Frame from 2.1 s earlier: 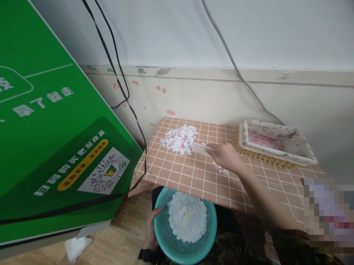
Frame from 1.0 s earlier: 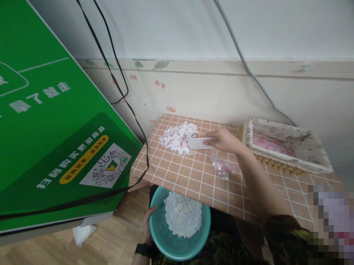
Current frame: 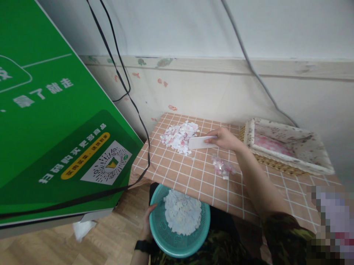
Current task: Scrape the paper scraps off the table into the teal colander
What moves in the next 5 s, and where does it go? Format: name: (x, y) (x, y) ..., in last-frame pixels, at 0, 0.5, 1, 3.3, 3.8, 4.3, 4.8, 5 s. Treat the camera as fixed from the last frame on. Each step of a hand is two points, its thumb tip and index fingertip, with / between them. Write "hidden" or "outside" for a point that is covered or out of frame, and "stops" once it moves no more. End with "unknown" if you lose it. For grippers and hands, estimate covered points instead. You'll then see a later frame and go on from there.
white scraper card: (202, 143) (207, 146) (204, 145) (191, 150) (194, 151) (195, 155) (190, 151) (193, 150)
right hand: (207, 141)/(205, 141) (212, 144)/(210, 145) (208, 144)/(206, 144) (197, 149)/(193, 150) (200, 149)/(197, 150) (201, 152)/(196, 152) (197, 149)/(193, 150) (198, 148)/(196, 150)

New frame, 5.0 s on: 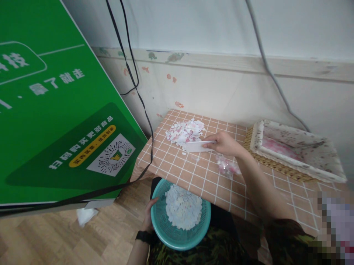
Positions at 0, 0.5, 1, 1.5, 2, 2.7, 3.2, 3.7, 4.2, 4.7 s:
white scraper card: (199, 147) (217, 142) (212, 161) (207, 155) (180, 173) (231, 168) (227, 156) (205, 154) (195, 155) (193, 151)
right hand: (205, 146)/(202, 147) (222, 143)/(219, 143) (217, 167)/(213, 160) (212, 160)/(208, 156) (191, 181)/(184, 170) (238, 169)/(237, 164) (240, 160)/(233, 155) (210, 158)/(206, 154) (205, 158)/(199, 155) (200, 154)/(196, 149)

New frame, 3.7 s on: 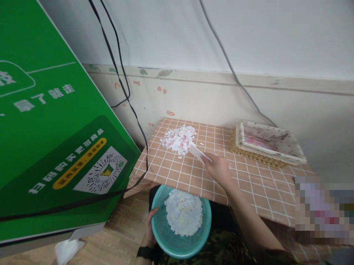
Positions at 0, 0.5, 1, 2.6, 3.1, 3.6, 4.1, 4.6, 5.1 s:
teal plastic colander: (181, 221) (182, 220) (181, 220) hidden (181, 220) (181, 220) (181, 219) (181, 220) (173, 224)
white scraper card: (200, 155) (191, 156) (189, 153) (181, 148) (181, 147) (181, 146) (188, 154) (183, 156) (179, 163)
right hand: (204, 157)/(200, 154) (200, 158)/(195, 156) (196, 155)/(191, 151) (189, 146)/(187, 149) (188, 146)/(186, 148) (189, 145)/(187, 146) (196, 153)/(192, 151) (190, 155)/(185, 152) (189, 163)/(184, 163)

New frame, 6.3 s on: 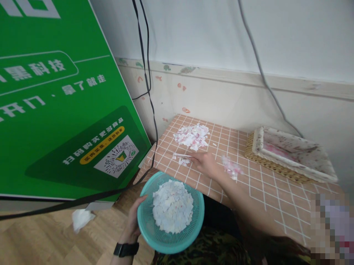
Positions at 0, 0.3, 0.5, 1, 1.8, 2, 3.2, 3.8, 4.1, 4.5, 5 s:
white scraper card: (184, 156) (194, 166) (195, 166) (192, 165) (190, 173) (187, 157) (206, 148) (203, 155) (206, 151) (202, 156) (202, 153)
right hand: (193, 157)/(188, 156) (208, 171)/(200, 166) (208, 177)/(199, 170) (202, 169)/(194, 165) (198, 178)/(192, 174) (195, 162)/(189, 158) (212, 151)/(209, 148) (210, 156)/(206, 153) (213, 154)/(209, 151) (208, 158)/(204, 156) (207, 155)/(202, 151)

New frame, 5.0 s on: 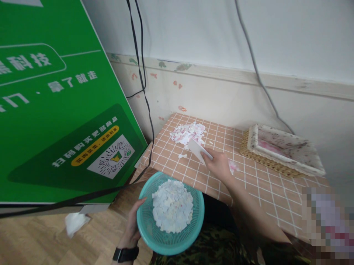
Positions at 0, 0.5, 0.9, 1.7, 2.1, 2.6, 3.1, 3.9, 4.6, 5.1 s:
white scraper card: (199, 152) (194, 152) (198, 149) (193, 151) (199, 152) (191, 151) (184, 157) (180, 178) (188, 164) (197, 151)
right hand: (204, 153)/(199, 149) (200, 152)/(195, 149) (204, 150)/(199, 147) (199, 150)/(195, 148) (204, 152)/(199, 148) (197, 151)/(192, 149) (194, 159)/(189, 157) (194, 182)/(185, 177) (197, 170)/(192, 166) (206, 154)/(200, 152)

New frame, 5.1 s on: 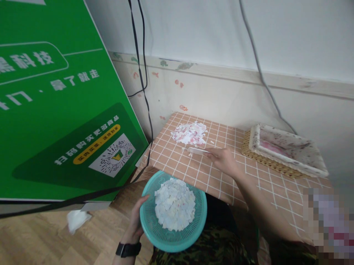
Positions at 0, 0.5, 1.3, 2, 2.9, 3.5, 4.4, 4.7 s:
white scraper card: (198, 151) (192, 148) (186, 146) (187, 150) (201, 160) (202, 162) (192, 160) (189, 155)
right hand: (207, 154)/(201, 151) (201, 149)/(196, 146) (192, 146)/(189, 145) (192, 151)/(190, 152) (206, 163)/(203, 160) (208, 165)/(203, 163) (199, 163)/(195, 160) (196, 158)/(191, 154)

